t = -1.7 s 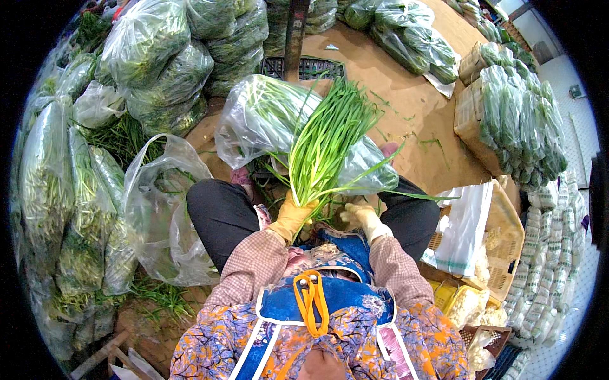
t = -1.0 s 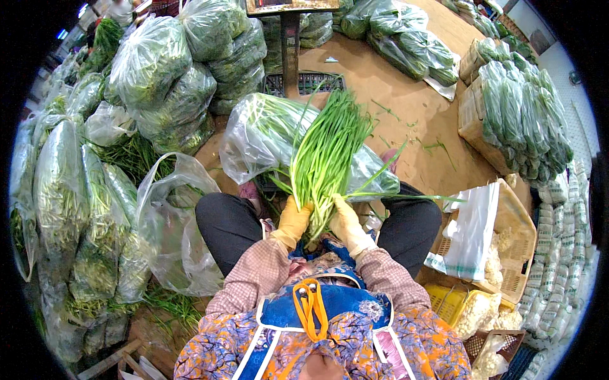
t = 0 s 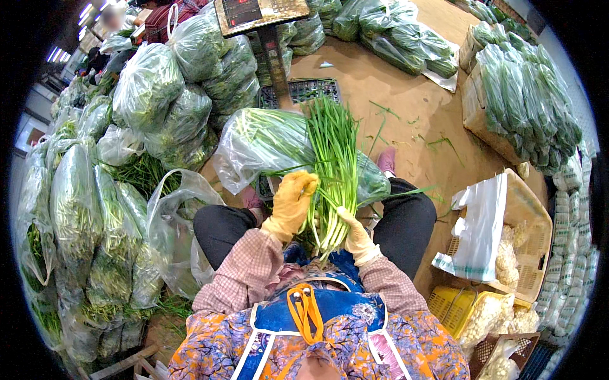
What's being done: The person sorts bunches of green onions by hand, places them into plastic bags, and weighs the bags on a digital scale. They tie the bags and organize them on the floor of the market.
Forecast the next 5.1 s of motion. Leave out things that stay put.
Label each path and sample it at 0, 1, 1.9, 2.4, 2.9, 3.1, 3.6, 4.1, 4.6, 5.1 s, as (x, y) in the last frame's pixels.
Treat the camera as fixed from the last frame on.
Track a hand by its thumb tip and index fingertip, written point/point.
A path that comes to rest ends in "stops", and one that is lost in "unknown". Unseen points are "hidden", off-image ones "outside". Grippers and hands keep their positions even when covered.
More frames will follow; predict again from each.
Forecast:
bunch of green onions: (334, 169) (331, 166) (338, 167) (337, 170) (338, 165) (338, 163) (437, 118) (432, 116) (168, 131) (276, 135)
partly filled clear bag of green onions: (290, 152) (290, 152) (290, 152) (290, 152) (290, 152) (290, 152) (303, 154) (297, 150) (308, 135) (268, 140)
left hand: (313, 186)/(314, 178) (330, 173)/(327, 170) (284, 195)/(294, 218) (263, 193)/(297, 208) (321, 189)/(324, 200) (350, 211)/(331, 191) (256, 179)/(222, 158) (194, 101)/(205, 102) (195, 99)/(211, 93) (162, 108)/(168, 103)
right hand: (343, 210)/(327, 205) (338, 210)/(324, 209) (352, 205)/(328, 202) (351, 203)/(329, 202) (342, 207)/(329, 202) (344, 212)/(334, 202) (439, 176)/(424, 157) (450, 137)/(435, 118) (237, 147)/(228, 113) (336, 139)/(337, 125)

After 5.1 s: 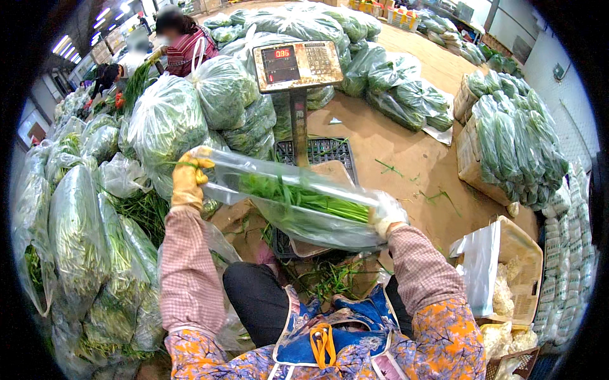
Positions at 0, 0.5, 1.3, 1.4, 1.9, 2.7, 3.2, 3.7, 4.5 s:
bunch of green onions: (309, 199) (301, 192) (293, 214) stops
empty clear plastic bag: (224, 256) (224, 256) (224, 256) (224, 256) (198, 287) outside outside outside outside
large taped bag of green onions: hidden hidden hidden hidden hidden hidden hidden (33, 271) (50, 302)
left hand: (195, 155)/(202, 150) (215, 153)/(213, 142) (205, 315)/(182, 326) (208, 318)/(193, 332) (260, 303)/(258, 303) outside (55, 303)/(46, 317) (56, 293)/(60, 294) (117, 323)/(101, 318)
right hand: (367, 208)/(366, 194) (363, 223)/(366, 204) (344, 269)/(335, 252) (341, 272)/(333, 255) (305, 274)/(306, 258) (322, 286)/(312, 269) (329, 284)/(320, 267) (315, 281)/(306, 265) (91, 348)/(89, 331)

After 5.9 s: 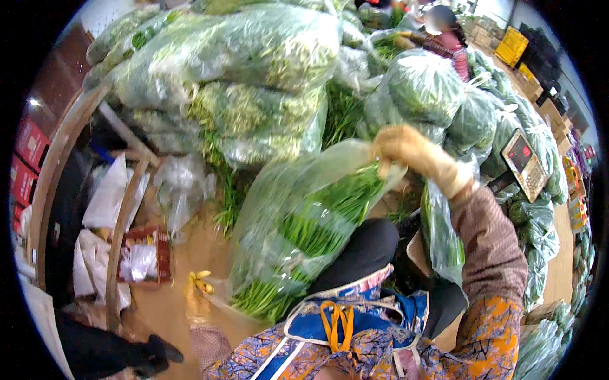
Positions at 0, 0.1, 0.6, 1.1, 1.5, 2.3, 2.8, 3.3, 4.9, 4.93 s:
large taped bag of green onions: (300, 228) (294, 228) (320, 245) (341, 209) (317, 179) (312, 184) (325, 172) (316, 169) (329, 164) (328, 165)
left hand: (190, 276)/(203, 273) (205, 266)/(222, 266) (235, 288)/(246, 300) (247, 133)/(263, 139) (210, 172)/(189, 161) (233, 231)/(242, 227) (296, 173)/(291, 150) (293, 151)/(288, 134) (307, 160)/(303, 138) (313, 164)/(310, 141)
right hand: (382, 154)/(379, 161) (372, 170)/(372, 172) (413, 282)/(417, 270) (446, 188)/(442, 180) (417, 113)/(422, 106) (385, 136)/(396, 130) (379, 160)/(376, 161) (377, 199)/(382, 193) (369, 161)/(374, 164) (366, 161)/(372, 163)

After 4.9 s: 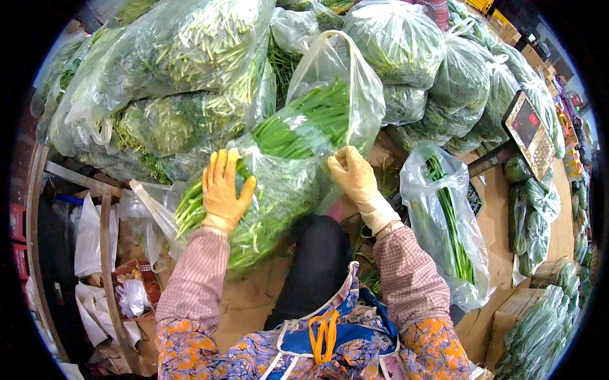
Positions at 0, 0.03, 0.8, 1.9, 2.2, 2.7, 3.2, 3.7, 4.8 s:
large taped bag of green onions: (281, 171) (280, 172) (282, 171) (285, 163) (288, 158) (279, 180) (278, 199) (267, 206) (280, 184)
strip of clear tape: (234, 192) (234, 192) (234, 192) (234, 192) (234, 192) (234, 192) (234, 192) (234, 192) (238, 212)
left hand: (249, 178)/(237, 153) (256, 182)/(246, 155) (311, 182)/(298, 150) unknown
right hand: (331, 159)/(338, 160) (326, 160)/(336, 159) (359, 131)/(359, 150) (332, 195)/(340, 187) (362, 185)/(365, 183) (470, 111)/(467, 99) (309, 204)/(307, 181) (297, 202)/(292, 189) (278, 195)/(278, 184)

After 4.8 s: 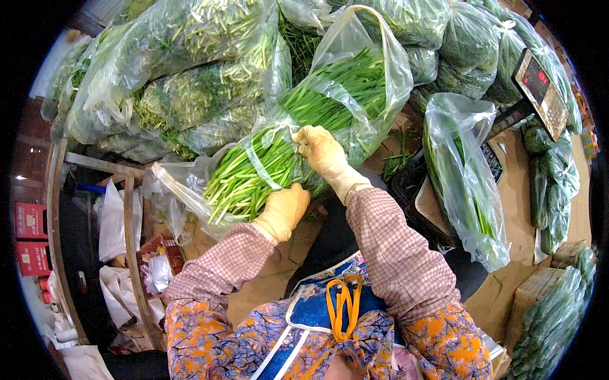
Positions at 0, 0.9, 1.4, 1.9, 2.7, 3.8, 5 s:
large taped bag of green onions: (300, 138) (292, 139) (291, 143) (303, 151) (300, 151) (302, 174) (309, 176)
strip of clear tape: (260, 166) (256, 170) (258, 170) (169, 153) (210, 150) hidden hidden
left hand: (296, 199)/(295, 200) (311, 225)/(310, 214) (285, 264)/(288, 256) (94, 165)/(97, 161) (279, 157)/(285, 138) (302, 191)/(296, 197) (296, 168)/(295, 165)
right hand: (298, 148)/(298, 137) (296, 143)/(297, 133) (295, 144)/(298, 136) (340, 126)/(335, 140) (321, 153)/(329, 150) (299, 175)/(319, 158) (291, 156)/(308, 146)

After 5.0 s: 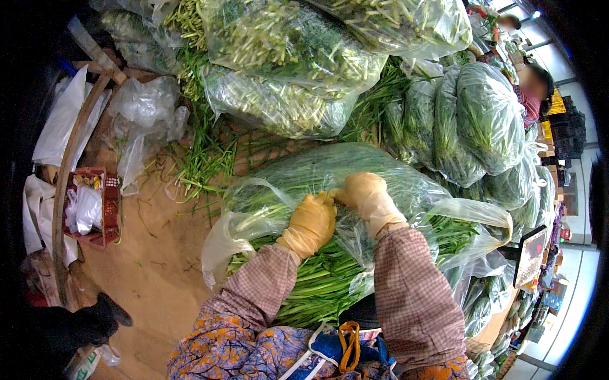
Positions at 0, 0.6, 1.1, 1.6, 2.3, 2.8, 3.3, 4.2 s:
large taped bag of green onions: (343, 226) (341, 226) (343, 223) (347, 223) (409, 237) (363, 166) (362, 160) (362, 175)
strip of clear tape: hidden hidden hidden (435, 169) (443, 314) (454, 253) (501, 182) (427, 247)
left hand: (333, 209)/(332, 204) (332, 214)/(334, 203) (330, 214)/(331, 209) (325, 202)/(325, 195) (392, 281)/(419, 252) (346, 155)/(373, 125) (340, 147)/(369, 117) (358, 169)/(380, 136)
right hand: (334, 192)/(352, 188) (349, 183)/(357, 189) (332, 178)/(348, 183) (442, 166)/(444, 184) (509, 332)/(509, 325) (515, 260)/(513, 257) (507, 172)/(488, 170) (439, 212)/(432, 203)

